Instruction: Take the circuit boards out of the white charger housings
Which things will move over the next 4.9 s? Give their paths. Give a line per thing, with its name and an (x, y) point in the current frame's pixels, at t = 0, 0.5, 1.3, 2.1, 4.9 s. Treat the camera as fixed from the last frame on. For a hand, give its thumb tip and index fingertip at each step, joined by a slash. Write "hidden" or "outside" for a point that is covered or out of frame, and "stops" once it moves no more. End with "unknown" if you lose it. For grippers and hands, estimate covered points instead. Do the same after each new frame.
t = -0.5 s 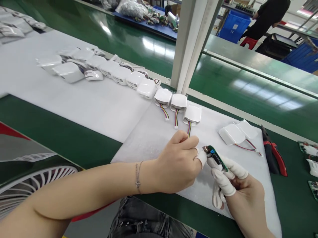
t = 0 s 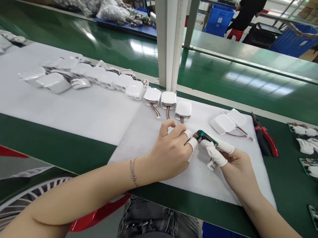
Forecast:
green circuit board with white end cap: (205, 139) (206, 142) (218, 144) (209, 151) hidden
white charger housing with ribbon cable: hidden hidden (186, 147) (188, 150) (199, 145)
left hand: (187, 145)/(188, 147) (186, 143)/(187, 152) (192, 154)/(190, 139) (180, 149)/(200, 132) (197, 122)/(195, 159)
right hand: (205, 146)/(201, 144) (201, 153)/(201, 146) (227, 142)/(215, 132) (215, 154)/(206, 140) (198, 162)/(213, 130)

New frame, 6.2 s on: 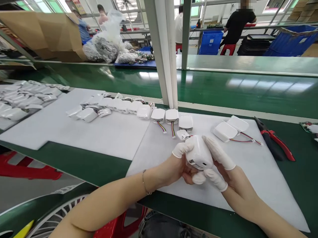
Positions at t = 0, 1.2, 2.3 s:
green circuit board with white end cap: (183, 135) (179, 141) (216, 199)
white charger housing with ribbon cable: (199, 152) (199, 163) (200, 181)
red and black needle-nose pliers: (270, 137) (270, 137) (310, 174)
left hand: (197, 140)/(198, 166) (210, 173)/(208, 160) (190, 184)/(195, 180)
right hand: (208, 170)/(210, 138) (217, 176)/(212, 145) (304, 192)/(295, 176)

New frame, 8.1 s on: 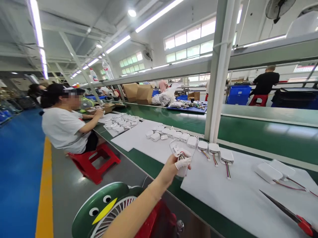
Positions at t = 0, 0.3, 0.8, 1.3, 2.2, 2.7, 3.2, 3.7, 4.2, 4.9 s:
white charger housing with ribbon cable: (182, 167) (168, 141) (165, 141) stops
red and black needle-nose pliers: (300, 221) (301, 223) (302, 226) (303, 227) (296, 228) stops
white charger housing with ribbon cable: (268, 173) (268, 173) (268, 173) (268, 173) (262, 183) (233, 163) (239, 186) (243, 185) (245, 177) hidden
green circuit board with white end cap: hidden hidden hidden hidden hidden hidden outside (316, 171) (280, 173) (255, 185)
left hand: (189, 155)/(188, 157) (168, 142)/(165, 141) (169, 139)/(166, 137) (194, 152)/(201, 150) (252, 187)/(260, 180) (251, 175)/(237, 160) (247, 196)/(245, 191) (244, 183)/(236, 183) (234, 169)/(228, 179) (239, 184)/(242, 189)

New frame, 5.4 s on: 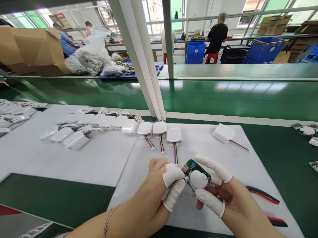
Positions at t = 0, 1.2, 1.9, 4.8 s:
left hand: (175, 184)/(183, 190) (178, 185)/(182, 193) (175, 188)/(180, 193) (179, 203)/(168, 219)
right hand: (196, 189)/(193, 159) (193, 199)/(189, 181) (187, 193)/(189, 195) unknown

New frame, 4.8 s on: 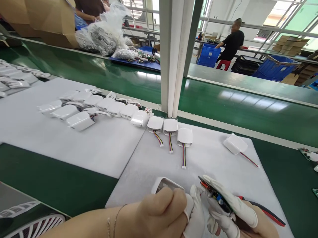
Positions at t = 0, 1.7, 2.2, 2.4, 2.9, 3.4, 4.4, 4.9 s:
white charger housing with ribbon cable: (168, 188) (167, 187) (167, 188) (168, 187) (174, 181) (174, 176) (173, 184) hidden
green circuit board with white end cap: hidden (215, 199) (215, 203) (216, 202) (219, 202) (214, 196) (212, 209) (215, 185)
left hand: (193, 212)/(180, 227) (185, 213)/(179, 226) (182, 215)/(181, 227) (190, 218)/(180, 228) (186, 208)/(196, 200) (183, 197)/(193, 198) (188, 207)/(194, 204) (186, 188)/(193, 185)

